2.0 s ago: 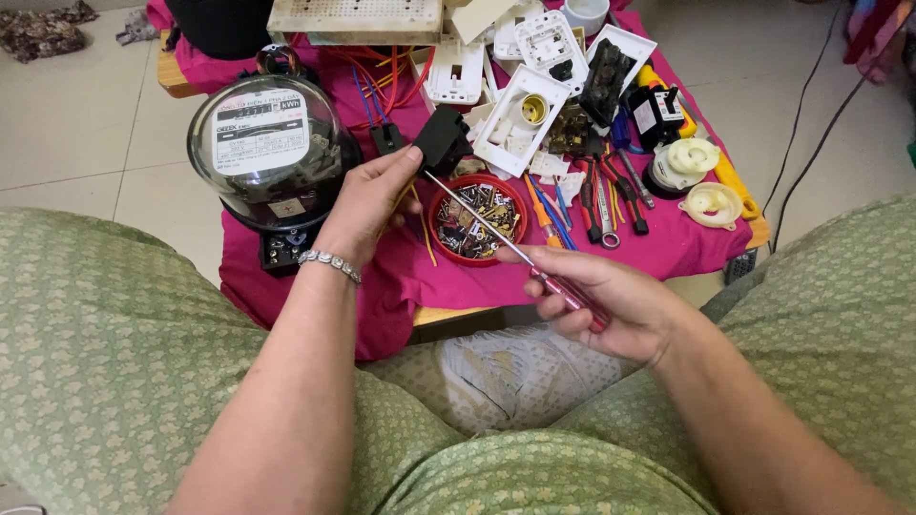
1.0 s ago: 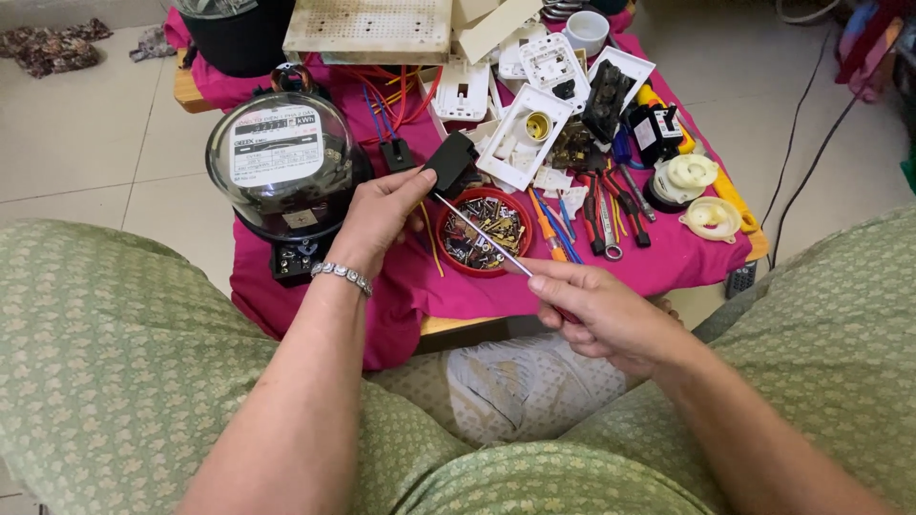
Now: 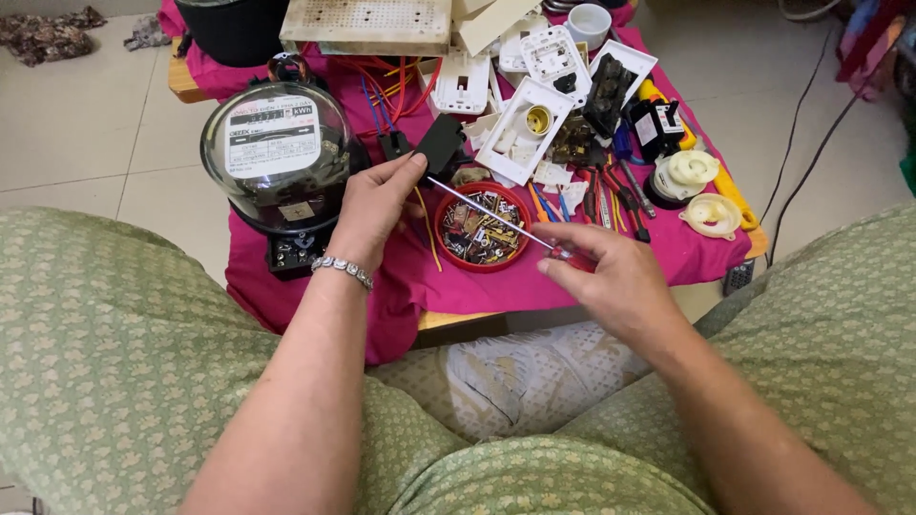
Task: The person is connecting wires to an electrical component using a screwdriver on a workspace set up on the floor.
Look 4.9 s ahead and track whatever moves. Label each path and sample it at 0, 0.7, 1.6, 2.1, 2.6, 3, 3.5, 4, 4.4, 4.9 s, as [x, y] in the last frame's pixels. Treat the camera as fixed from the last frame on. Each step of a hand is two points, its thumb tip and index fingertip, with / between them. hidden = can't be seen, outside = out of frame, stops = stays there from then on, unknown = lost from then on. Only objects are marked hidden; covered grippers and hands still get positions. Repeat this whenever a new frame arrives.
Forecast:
black circuit breaker: [439, 145] [441, 147] [467, 166] [455, 156] [452, 159] [446, 161] [448, 167] [422, 155] [413, 153] [421, 160]
long red-handled screwdriver: [532, 237] [535, 238] [537, 251] [522, 237] [512, 228] [502, 224] [500, 224] [505, 214] [492, 215] [492, 225]
short yellow wire: hidden hidden hidden hidden hidden hidden hidden [427, 240] [462, 227] [458, 215]
left hand: [422, 164]/[415, 160] [423, 168]/[417, 161] [447, 186]/[444, 172] [439, 177]/[432, 166] [435, 182]/[430, 172] [432, 185]/[424, 178] [438, 190]/[428, 185] [414, 169]/[428, 183] [415, 163]/[434, 179] [421, 176]/[446, 193]
right hand: [543, 280]/[537, 238] [554, 267]/[555, 253] [556, 265]/[548, 271] [535, 249]/[530, 260] [525, 239]/[522, 244] [521, 234]/[516, 239] [516, 239]/[511, 231] [509, 233]/[507, 229] [485, 230]/[482, 230] [466, 252]/[474, 249]

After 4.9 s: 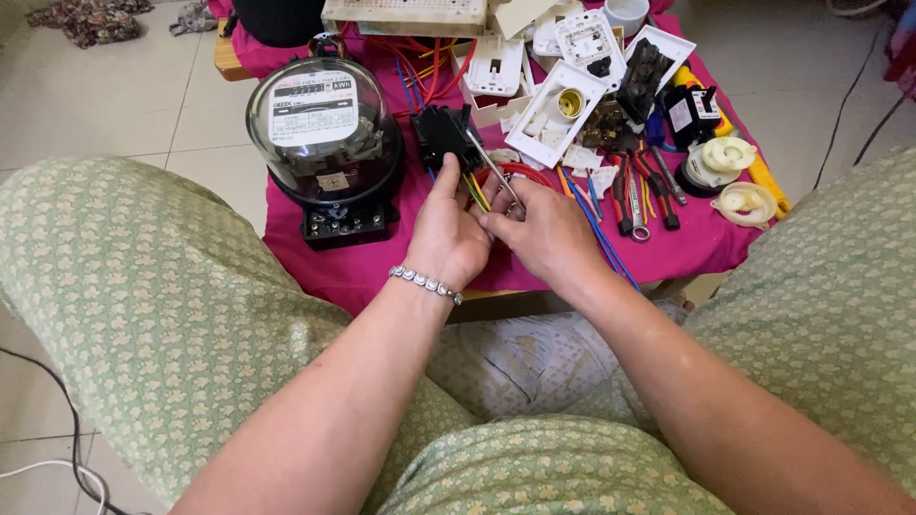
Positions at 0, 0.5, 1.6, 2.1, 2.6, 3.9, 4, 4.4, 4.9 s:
black circuit breaker: [445, 136] [442, 137] [438, 126] [460, 127] [475, 135] [440, 105] [440, 104] [444, 108] [448, 125]
long red-handled screwdriver: [512, 197] [510, 190] [543, 180] [519, 190] [520, 203] [540, 221] [542, 221] [549, 186] [548, 197]
short yellow wire: [478, 192] [478, 192] [449, 203] [441, 182] hidden [411, 183] [411, 185] [418, 163] [424, 168]
left hand: [445, 151]/[468, 170] [449, 152]/[448, 159] [415, 142]/[435, 157] [435, 134]/[447, 153] [457, 148]/[450, 145] [421, 117]/[422, 123] [420, 117]/[422, 123] [428, 121]/[431, 134] [433, 138]/[438, 157]
right hand: [486, 223]/[493, 220] [491, 221]/[503, 222] [557, 190]/[545, 182] [533, 199]/[517, 183] [529, 213]/[517, 202] [544, 253]/[539, 227] [554, 247]/[545, 221] [581, 189]/[568, 180] [566, 208]/[556, 200]

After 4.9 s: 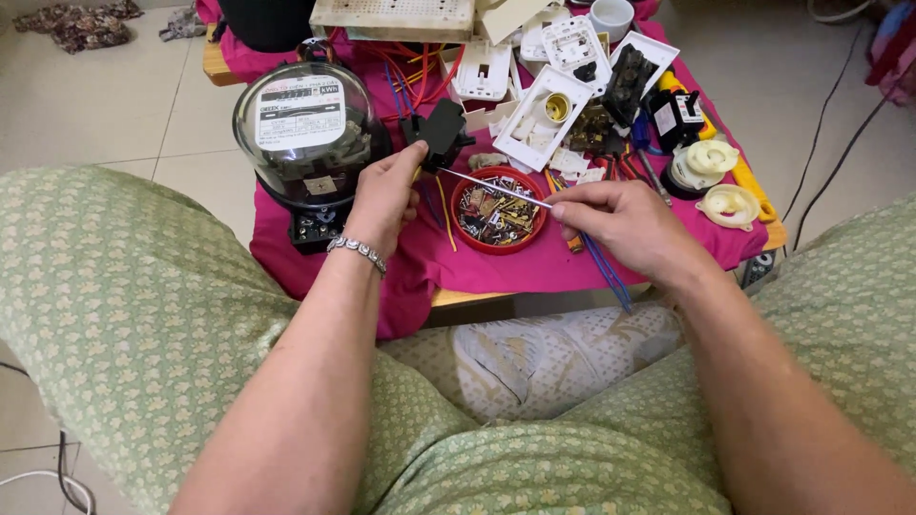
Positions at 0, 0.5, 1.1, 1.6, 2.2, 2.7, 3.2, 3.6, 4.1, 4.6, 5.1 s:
black circuit breaker: [441, 132] [437, 125] [444, 136] [445, 126] [441, 126] [444, 129] [443, 130] [461, 138] [470, 139] [479, 142] [487, 146]
long red-handled screwdriver: [541, 205] [541, 203] [545, 206] [543, 206] [543, 207] [547, 207] [545, 207] [549, 212] [554, 219] [540, 217] [537, 216]
left hand: [425, 145]/[431, 163] [419, 140]/[424, 155] [423, 152]/[424, 160] [423, 145]/[419, 147] [421, 145]/[418, 148] [425, 148]/[421, 151] [424, 147]/[422, 150] [441, 155]/[436, 157] [450, 156]/[442, 155] [458, 159]/[451, 158] [468, 164]/[461, 163]
right hand: [558, 216]/[549, 207] [557, 217]/[549, 204] [558, 231]/[550, 204] [554, 232]/[547, 210] [563, 228]/[556, 216] [571, 217]/[558, 218] [566, 233]/[556, 217] [567, 219]/[564, 224] [564, 238]/[565, 229] [554, 222]/[551, 236] [552, 224]/[547, 234]

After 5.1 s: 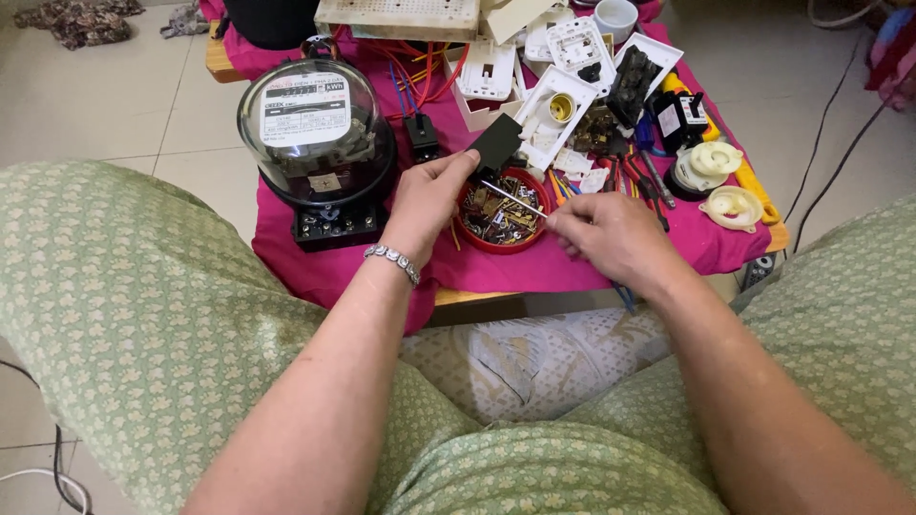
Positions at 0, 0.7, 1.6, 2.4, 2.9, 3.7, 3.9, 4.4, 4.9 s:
black circuit breaker: [495, 145] [501, 150] [489, 134] [439, 125] [442, 126] [430, 128] stops
long red-handled screwdriver: [544, 216] [543, 218] [525, 226] [637, 190] [611, 166] [587, 179] [587, 200] [572, 185] [563, 142]
left hand: [477, 163]/[469, 161] [481, 165]/[475, 164] [470, 149]/[501, 160] [426, 136]/[428, 158] [427, 134]/[429, 150] [403, 140]/[419, 156] stops
right hand: [559, 224]/[554, 234] [543, 237]/[545, 225] [498, 237]/[510, 255] [604, 217]/[612, 214] [611, 174]/[601, 177] [596, 192]/[588, 194] [599, 217]/[583, 206] [587, 199]/[570, 192] [568, 160]/[560, 151]

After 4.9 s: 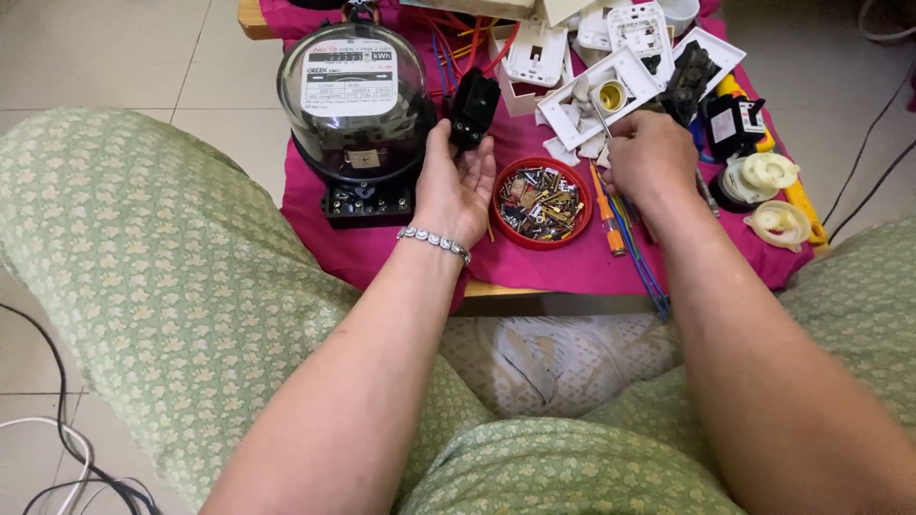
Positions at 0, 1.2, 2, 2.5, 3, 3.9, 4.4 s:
black circuit breaker: [474, 109] [476, 109] [478, 108] [477, 109] [477, 114] [494, 119] [500, 117]
long red-handled screwdriver: [607, 134] [602, 141] [598, 141] [601, 186] [579, 211] [571, 218] [569, 216]
left hand: [446, 117]/[457, 137] [451, 116]/[464, 135] [452, 117]/[463, 137] [449, 116]/[460, 135] [446, 122]/[460, 140] [465, 118]/[464, 139] [473, 116]/[466, 132]
right hand: [612, 154]/[602, 144] [616, 157]/[604, 141] [611, 167]/[602, 142] [621, 203]/[602, 181] [597, 231]/[579, 212] [584, 240]/[568, 217] [585, 232]/[569, 216]

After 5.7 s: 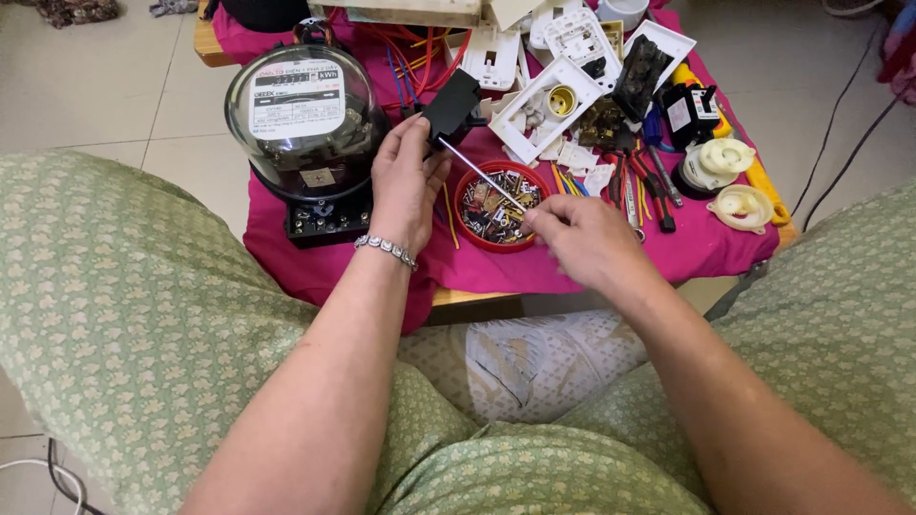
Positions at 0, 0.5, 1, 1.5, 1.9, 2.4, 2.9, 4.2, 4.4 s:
black circuit breaker: [452, 106] [455, 103] [456, 100] [457, 100] [461, 95] [466, 97] [470, 95] [482, 103] [484, 103]
long red-handled screwdriver: [520, 207] [522, 206] [515, 213] [511, 219] [513, 214] [515, 212] [510, 222] [519, 231] [514, 232]
left hand: [423, 119]/[424, 114] [426, 118]/[426, 114] [425, 115]/[425, 110] [424, 114]/[426, 108] [426, 111]/[430, 104] [433, 111]/[434, 104] [427, 115]/[441, 106] [446, 113]/[448, 105] [446, 114]/[450, 104]
right hand: [535, 220]/[527, 233] [537, 220]/[525, 227] [519, 230]/[521, 226] [508, 224]/[509, 230] [519, 215]/[508, 231] [516, 216]/[507, 227] [496, 223]/[496, 234] [504, 202]/[484, 218] [498, 211]/[484, 221]

